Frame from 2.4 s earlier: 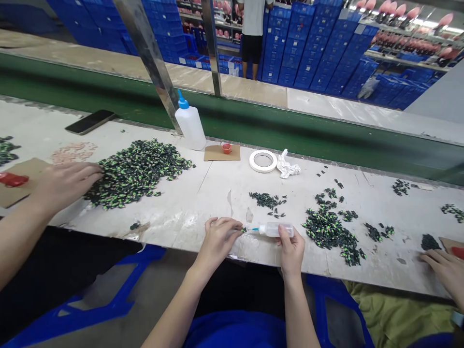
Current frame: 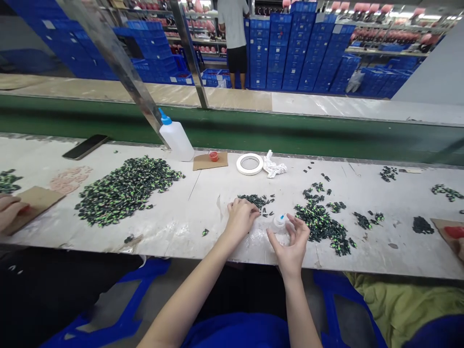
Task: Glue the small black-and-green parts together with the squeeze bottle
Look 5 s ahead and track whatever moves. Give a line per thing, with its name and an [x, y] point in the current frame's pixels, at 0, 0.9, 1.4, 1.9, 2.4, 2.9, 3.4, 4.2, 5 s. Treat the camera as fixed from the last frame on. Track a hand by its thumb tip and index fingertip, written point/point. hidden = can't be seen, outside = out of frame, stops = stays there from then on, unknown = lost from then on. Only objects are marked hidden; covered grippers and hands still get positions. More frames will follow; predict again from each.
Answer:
small clear squeeze bottle with blue tip: [279, 223] [278, 224] [278, 224] [278, 224] [278, 224] [278, 224] [278, 224] [280, 235] [267, 235]
small black-and-green part: hidden [247, 232] [246, 235] [249, 242] [249, 248] [255, 251] hidden hidden hidden
small black-and-green part: [205, 232] [205, 232] [205, 232] [205, 232] [205, 232] [205, 232] [220, 233] [243, 235] [243, 235]
left hand: [258, 212]/[260, 214] [242, 231]/[246, 231] [240, 235]/[247, 238] [245, 246]/[250, 244] [247, 251]/[249, 246] [251, 254]/[257, 253] [203, 231]/[205, 233] [239, 235]/[242, 235] [240, 235]/[241, 234]
right hand: [271, 230]/[293, 221] [254, 235]/[250, 234] [248, 239]/[244, 237] [250, 246]/[255, 236] [251, 252]/[257, 236] [255, 254]/[261, 242] [283, 235]/[298, 218] [278, 235]/[278, 233] [267, 229]/[269, 241]

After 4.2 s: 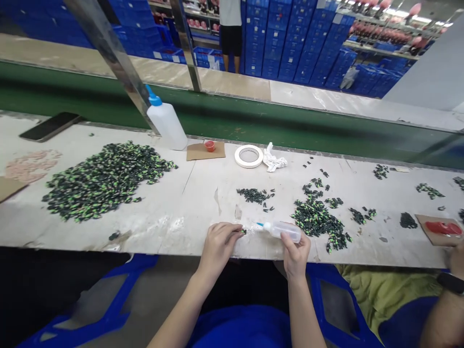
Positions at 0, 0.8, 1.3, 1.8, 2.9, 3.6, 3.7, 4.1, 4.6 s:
small clear squeeze bottle with blue tip: [283, 231] [269, 231] [269, 230] [282, 222] [243, 208] stops
small black-and-green part: [244, 231] [243, 230] [243, 230] [243, 230] [240, 228] [244, 232] [245, 232] [257, 234] [257, 236]
left hand: [239, 231]/[243, 230] [240, 230]/[242, 230] [240, 230]/[241, 229] [241, 231]/[242, 229] [236, 230]/[240, 228] [239, 233]/[246, 232] [241, 233]/[246, 233] [254, 235]/[258, 233] [254, 239]/[258, 237]
right hand: [281, 231]/[279, 229] [270, 225]/[270, 236] [269, 226]/[271, 238] [281, 223]/[281, 220] [268, 209]/[264, 213] [249, 234]/[245, 232] [250, 235]/[245, 233] [258, 236]/[259, 231] [262, 243]/[262, 238]

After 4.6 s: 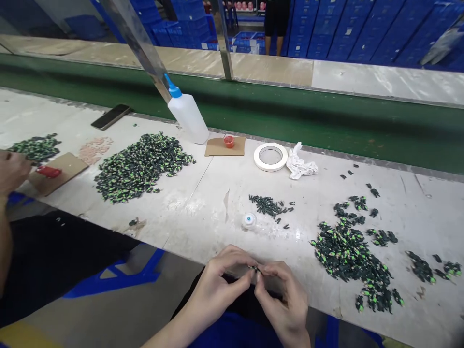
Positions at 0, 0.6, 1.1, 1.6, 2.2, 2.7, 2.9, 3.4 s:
small clear squeeze bottle with blue tip: [249, 222] [249, 222] [249, 222] [249, 222] [249, 222] [251, 221] [254, 231] [250, 273]
loose pile of black-and-green parts: [351, 259] [351, 259] [351, 259] [351, 259] [351, 259] [349, 253] [349, 250] [344, 223]
left hand: [253, 270]/[258, 269] [257, 264]/[265, 260] [254, 263]/[261, 260] [244, 257]/[254, 257] [233, 257]/[243, 253] [260, 230]/[249, 203] [260, 249]/[246, 200] [251, 291]/[236, 210]
right hand: [263, 277]/[263, 273] [263, 270]/[269, 261] [261, 266]/[265, 261] [272, 271]/[265, 260] [247, 282]/[243, 278] [324, 276]/[328, 254] [323, 261]/[324, 237] [346, 234]/[347, 213]

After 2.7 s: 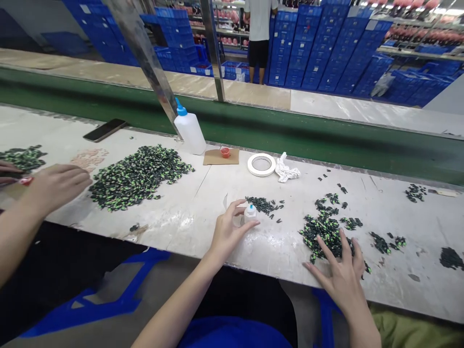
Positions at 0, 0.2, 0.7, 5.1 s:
small clear squeeze bottle with blue tip: [249, 216] [254, 220] [257, 243] hidden
loose pile of black-and-green parts: [328, 238] [328, 236] [323, 215] [324, 214]
left hand: [258, 221]/[247, 201] [261, 231]/[246, 197] [259, 253]/[242, 199] [206, 183]/[204, 175]
right hand: [311, 258]/[312, 239] [310, 247]/[309, 227] [325, 222]/[324, 206] unknown

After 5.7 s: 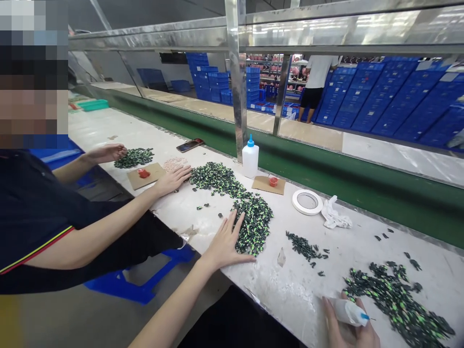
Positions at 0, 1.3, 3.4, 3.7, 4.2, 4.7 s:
small clear squeeze bottle with blue tip: hidden [358, 327] hidden hidden [345, 323] [332, 315]
rounded heap of black-and-green parts: [252, 223] [251, 236] [247, 231] stops
left hand: [255, 259]/[245, 212] [270, 212]/[269, 218] [300, 287]/[298, 284] [300, 287]/[296, 284] [291, 288]/[292, 291] [290, 287]/[291, 292]

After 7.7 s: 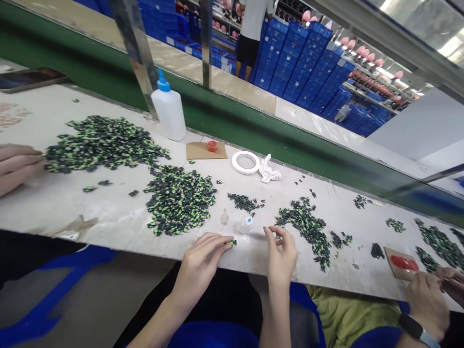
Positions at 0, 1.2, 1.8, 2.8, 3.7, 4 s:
small clear squeeze bottle with blue tip: [246, 225] [246, 225] [246, 225] [264, 237] [256, 234] [257, 235]
left hand: [228, 243]/[234, 242] [232, 254]/[238, 254] [220, 235]/[223, 221] [222, 229]/[229, 229] [225, 231]/[228, 229] [225, 231]/[228, 231]
right hand: [266, 228]/[265, 230] [238, 256]/[243, 249] [284, 240]/[287, 236] [268, 236]/[264, 233] [261, 235]/[259, 236] [261, 229]/[259, 237]

